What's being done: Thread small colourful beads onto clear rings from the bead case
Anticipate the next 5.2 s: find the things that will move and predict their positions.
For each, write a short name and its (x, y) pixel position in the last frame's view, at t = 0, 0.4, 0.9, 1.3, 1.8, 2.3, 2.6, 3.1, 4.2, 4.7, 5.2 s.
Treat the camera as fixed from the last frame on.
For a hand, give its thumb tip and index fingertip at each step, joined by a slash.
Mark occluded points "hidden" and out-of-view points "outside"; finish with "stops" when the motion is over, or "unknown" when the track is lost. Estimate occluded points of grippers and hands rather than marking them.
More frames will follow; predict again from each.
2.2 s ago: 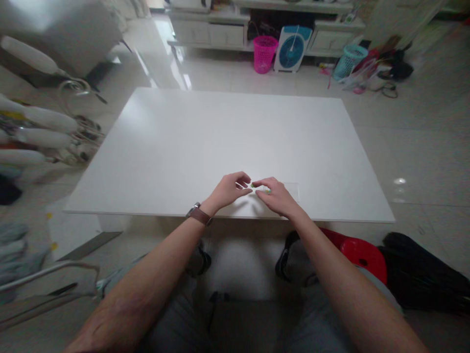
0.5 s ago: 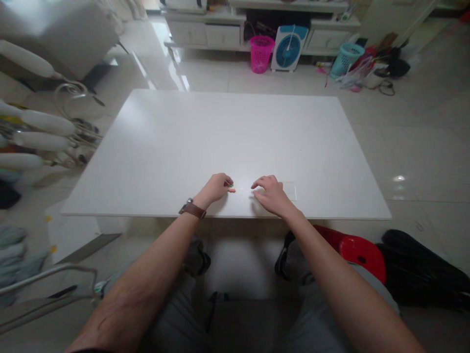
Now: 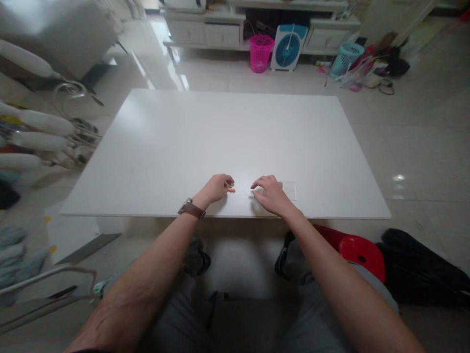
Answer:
left hand: (233, 190)/(234, 185) (232, 189)/(233, 186) (231, 187)/(234, 183) (231, 186)/(234, 182) (227, 184)/(235, 183) (250, 186)/(252, 184) (240, 183)/(242, 181) (237, 185)/(239, 185) (231, 190)/(240, 189) stops
right hand: (255, 192)/(251, 191) (255, 192)/(250, 191) (271, 190)/(266, 191) (268, 191)/(264, 193) (267, 192)/(263, 193) (249, 186)/(247, 187) (252, 186)/(249, 184) stops

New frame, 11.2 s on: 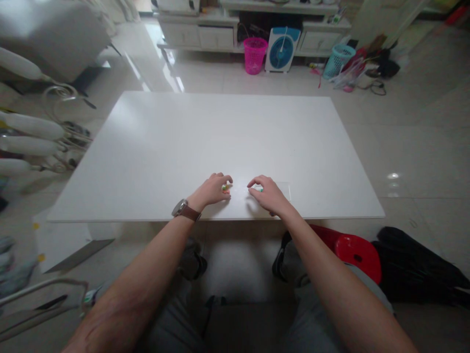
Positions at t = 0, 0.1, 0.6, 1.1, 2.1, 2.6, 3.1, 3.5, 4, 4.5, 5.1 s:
left hand: (228, 194)/(232, 186) (230, 191)/(230, 184) (230, 192)/(229, 190) (229, 192)/(229, 192) (226, 195)/(233, 192) (230, 188)/(235, 180) (230, 189)/(233, 184) (229, 189)/(231, 184) (241, 191)/(246, 184) (249, 190)/(250, 187) (249, 187)/(249, 186)
right hand: (250, 189)/(248, 190) (251, 189)/(248, 190) (251, 189)/(248, 190) (250, 190)/(247, 190) (254, 186)/(251, 186) (265, 194)/(261, 197) (262, 194)/(260, 196) (261, 193)/(259, 196) (255, 188)/(249, 188) (247, 187)/(246, 184) (248, 185)/(248, 183)

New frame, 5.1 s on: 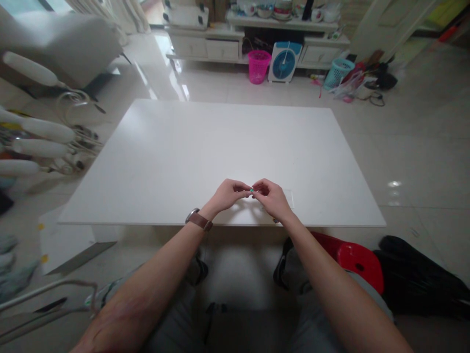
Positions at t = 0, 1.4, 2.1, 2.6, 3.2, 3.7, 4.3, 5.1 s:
orange bead piece: (231, 198) (231, 198) (231, 198) (231, 198) (231, 195) (205, 185) stops
yellow-green bead piece: hidden (230, 195) (230, 195) (230, 195) (229, 193) (203, 183) stops
green bead: (251, 190) (223, 187) (229, 190) (231, 191) (228, 191) (202, 181) stops
left hand: (253, 194)/(253, 192) (219, 190)/(226, 187) (224, 190)/(231, 189) (230, 192)/(236, 190) (231, 196)/(234, 197) (207, 185)/(208, 184) (209, 179)/(213, 175) (236, 195)/(241, 196)
right hand: (252, 192)/(252, 190) (254, 194)/(252, 194) (253, 195)/(251, 195) (253, 195)/(250, 197) (257, 190)/(255, 192) (275, 188)/(271, 189) (277, 192)/(274, 192) (267, 206)/(263, 206)

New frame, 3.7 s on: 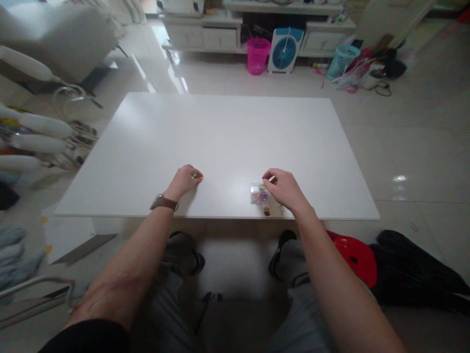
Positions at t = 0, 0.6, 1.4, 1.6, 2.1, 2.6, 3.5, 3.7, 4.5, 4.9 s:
small clear rings: hidden hidden hidden hidden (258, 192) (245, 184) stops
left hand: (201, 179)/(202, 178) (200, 173)/(204, 169) (227, 189)/(232, 189) (229, 192)/(234, 192) (240, 191)/(243, 190) (249, 190)/(251, 183) (243, 182)/(242, 184) (244, 181)/(244, 183) (245, 184)/(244, 186) (245, 183)/(242, 187)
right hand: (265, 181)/(262, 182) (269, 185)/(266, 186) (259, 200)/(256, 200) (260, 199)/(257, 200) (261, 192)/(259, 192) (244, 184)/(246, 186) stops

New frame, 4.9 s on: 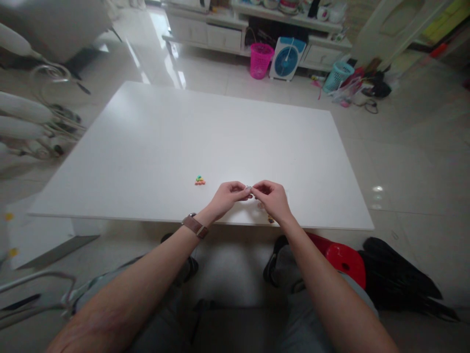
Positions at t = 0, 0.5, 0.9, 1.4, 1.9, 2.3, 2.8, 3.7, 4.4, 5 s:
left hand: (254, 191)/(249, 194) (254, 190)/(248, 193) (254, 193)/(251, 194) (254, 193)/(251, 188) (251, 192)/(251, 191) (250, 194)/(252, 191) (248, 195)/(253, 192) (249, 197)/(254, 193) (247, 208)/(248, 205) (247, 194)/(248, 196)

